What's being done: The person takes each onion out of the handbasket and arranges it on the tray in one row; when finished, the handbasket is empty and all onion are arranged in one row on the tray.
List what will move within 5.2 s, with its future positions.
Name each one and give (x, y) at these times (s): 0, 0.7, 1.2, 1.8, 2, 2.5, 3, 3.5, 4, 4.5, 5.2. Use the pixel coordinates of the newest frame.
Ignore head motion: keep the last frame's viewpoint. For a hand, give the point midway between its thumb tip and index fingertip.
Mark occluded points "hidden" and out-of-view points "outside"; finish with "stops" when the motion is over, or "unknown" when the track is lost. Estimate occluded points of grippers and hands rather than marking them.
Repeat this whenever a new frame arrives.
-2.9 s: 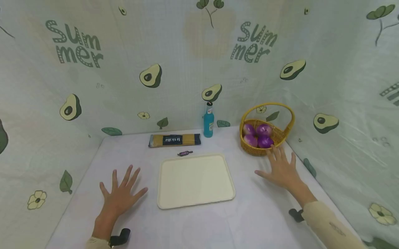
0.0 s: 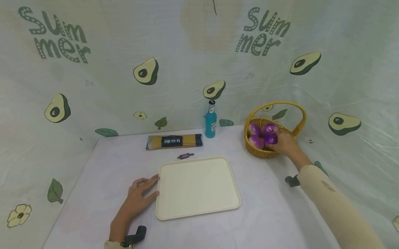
dark purple onion: (271, 139) (273, 138) (271, 139) (270, 140) (268, 140) (264, 141) (258, 142) (251, 143) (245, 145) (239, 148) (230, 151)
right hand: (275, 138) (276, 136) (274, 136) (272, 137) (271, 138) (267, 139) (261, 141) (254, 143) (248, 145) (242, 147) (233, 152)

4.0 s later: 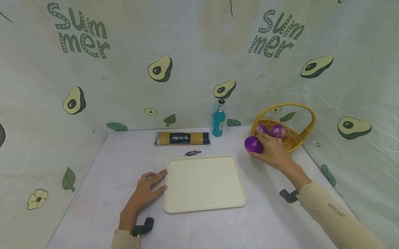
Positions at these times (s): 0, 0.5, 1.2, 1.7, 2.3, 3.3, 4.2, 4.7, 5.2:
dark purple onion: (254, 145) (248, 147) (239, 149) (233, 150) (229, 153) (220, 155) (211, 157) (206, 159) (198, 159)
right hand: (257, 145) (250, 147) (242, 151) (235, 152) (229, 154) (220, 158) (211, 159) (205, 161) (197, 162)

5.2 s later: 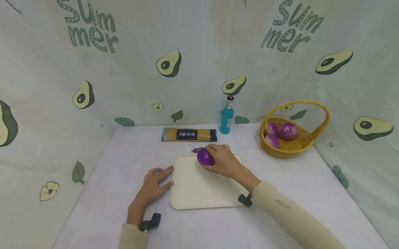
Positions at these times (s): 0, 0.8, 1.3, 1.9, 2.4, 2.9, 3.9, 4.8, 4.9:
dark purple onion: (206, 157) (198, 156) (192, 157) (187, 159) (186, 160) (183, 161) stops
right hand: (205, 159) (197, 159) (191, 160) (186, 161) (184, 162) (181, 163) (179, 162) (229, 146) (234, 144)

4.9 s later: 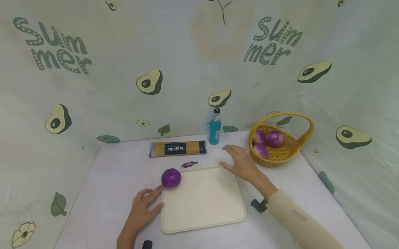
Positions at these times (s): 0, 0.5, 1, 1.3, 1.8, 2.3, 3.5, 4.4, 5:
purple and white onion: (261, 151) (261, 151) (261, 151) (261, 151) (260, 149) (261, 149) (262, 147) (256, 147) (243, 151)
right hand: (222, 158) (241, 152) (258, 147) (263, 146) (264, 147) (264, 150) (266, 148) (258, 148) (246, 153)

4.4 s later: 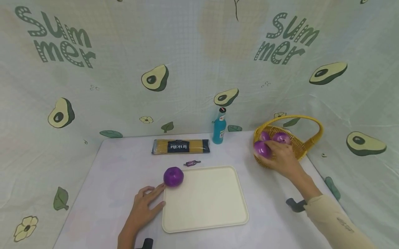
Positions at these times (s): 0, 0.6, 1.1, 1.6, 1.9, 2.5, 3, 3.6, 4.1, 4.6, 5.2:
purple and white onion: (262, 149) (249, 153) (242, 157) (234, 160) (229, 161) (218, 165) (211, 168) (205, 171) (199, 173) (195, 174) (192, 175)
right hand: (265, 150) (252, 155) (244, 159) (235, 163) (230, 164) (219, 168) (212, 171) (204, 175) (199, 176) (195, 178) (193, 178)

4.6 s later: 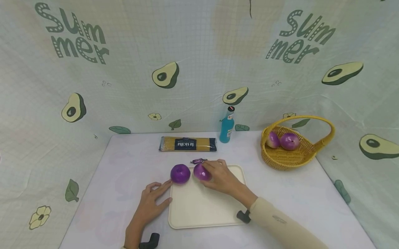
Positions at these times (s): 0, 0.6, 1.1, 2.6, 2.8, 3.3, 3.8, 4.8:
right hand: (202, 176) (200, 175) (199, 175) (243, 158) (251, 155) (266, 150) (276, 147) (277, 140)

